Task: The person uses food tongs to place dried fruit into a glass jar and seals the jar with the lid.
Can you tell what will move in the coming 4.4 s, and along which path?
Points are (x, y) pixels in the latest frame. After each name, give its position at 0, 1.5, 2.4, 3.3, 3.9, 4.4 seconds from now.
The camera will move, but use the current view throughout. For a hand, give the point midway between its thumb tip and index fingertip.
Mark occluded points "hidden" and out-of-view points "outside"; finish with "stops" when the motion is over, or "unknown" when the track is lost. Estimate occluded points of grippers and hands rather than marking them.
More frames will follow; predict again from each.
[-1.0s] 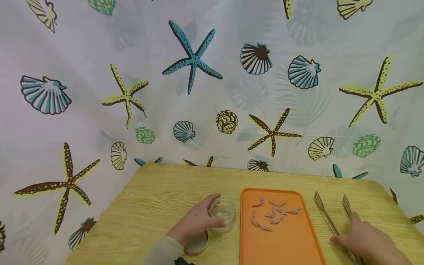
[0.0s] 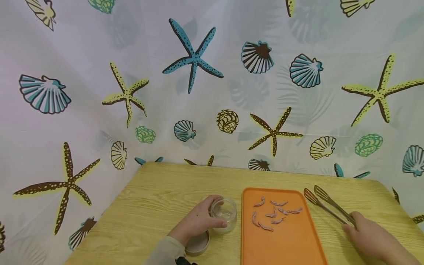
metal food tongs: (335, 211) (307, 209) (308, 208) (308, 210) (304, 206) (294, 205)
dried fruit strip: (280, 204) (280, 204) (280, 204) (279, 197) (272, 193) (262, 192)
right hand: (320, 213) (296, 208) (298, 207) (298, 208) (293, 206) (286, 205)

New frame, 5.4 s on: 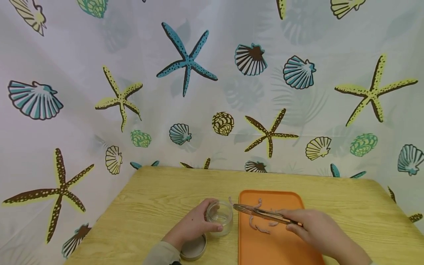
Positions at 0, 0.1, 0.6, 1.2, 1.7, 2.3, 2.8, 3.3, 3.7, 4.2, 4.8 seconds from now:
metal food tongs: (265, 215) (264, 215) (257, 216) (264, 213) (278, 209) (291, 209) (298, 214) (295, 213) (296, 212) (296, 218) (296, 215)
dried fruit strip: (231, 202) (229, 202) (224, 208) hidden hidden hidden hidden hidden hidden hidden hidden
dried fruit strip: (269, 217) (269, 217) (269, 217) (269, 217) (269, 217) (269, 217) (269, 217) (269, 217) (269, 217) (270, 213) (272, 209)
right hand: (262, 212) (261, 212) (254, 213) (259, 211) (271, 208) (282, 207) (288, 212) stops

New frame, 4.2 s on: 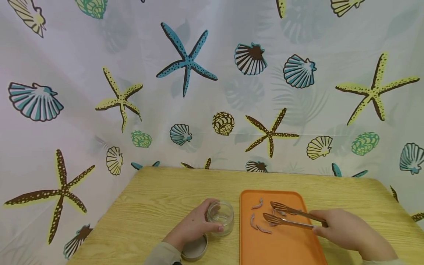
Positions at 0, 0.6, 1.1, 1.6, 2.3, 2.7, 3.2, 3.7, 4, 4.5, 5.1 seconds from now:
metal food tongs: (297, 218) (297, 214) (293, 211) (284, 207) (265, 210) (258, 213) (253, 215) (254, 215) (258, 214) (269, 210) (280, 209)
dried fruit strip: (271, 213) (273, 209) (269, 204) (259, 199) (240, 203) (233, 207) (227, 208) hidden hidden hidden hidden
right hand: (288, 214) (287, 213) (285, 210) (277, 206) (261, 209) (257, 211) (252, 212) (252, 212) (254, 211) (261, 209) (271, 207)

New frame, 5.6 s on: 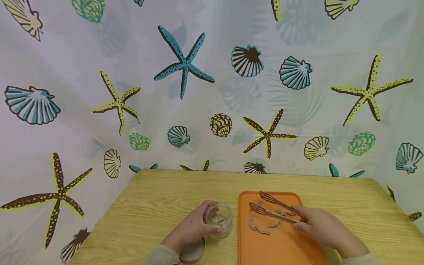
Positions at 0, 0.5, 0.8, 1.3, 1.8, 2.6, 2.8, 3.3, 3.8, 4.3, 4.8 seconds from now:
metal food tongs: (280, 210) (279, 210) (279, 211) (281, 210) (279, 210) (281, 206) (279, 206) (266, 207) (261, 212) (259, 214) (268, 209)
dried fruit strip: (258, 204) (258, 204) (252, 207) (250, 201) (249, 200) (248, 203) (246, 201) (229, 203) (223, 209) (220, 214) hidden
right hand: (271, 208) (270, 209) (271, 209) (272, 208) (269, 209) (272, 206) (271, 204) (261, 205) (255, 208) (254, 210) (262, 206)

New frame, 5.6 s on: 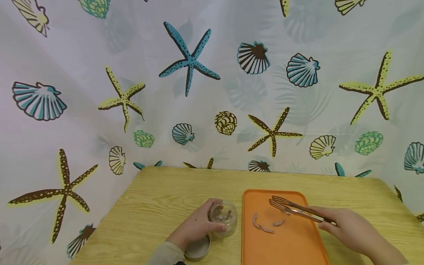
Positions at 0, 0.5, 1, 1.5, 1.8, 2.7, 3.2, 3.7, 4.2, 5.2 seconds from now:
metal food tongs: (301, 211) (309, 215) (310, 216) (308, 214) (315, 217) (310, 215) (300, 212) (283, 212) (269, 212) (259, 213)
dried fruit strip: hidden hidden (284, 209) (284, 215) (284, 215) (283, 208) (273, 204) (256, 204) (242, 205) (230, 211)
right hand: (291, 209) (297, 212) (298, 213) (297, 212) (302, 213) (299, 213) (290, 210) (275, 209) (264, 208) (254, 208)

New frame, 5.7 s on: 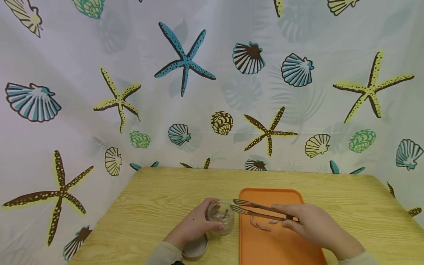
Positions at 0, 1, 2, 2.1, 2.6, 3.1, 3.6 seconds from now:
metal food tongs: (264, 211) (297, 213) (314, 218) (314, 218) (311, 215) (299, 211) (282, 208)
dried fruit strip: (291, 219) (291, 219) (293, 218) (294, 217) (290, 211) (277, 206) (260, 205)
right hand: (257, 207) (287, 211) (302, 214) (302, 215) (300, 212) (289, 209) (274, 206)

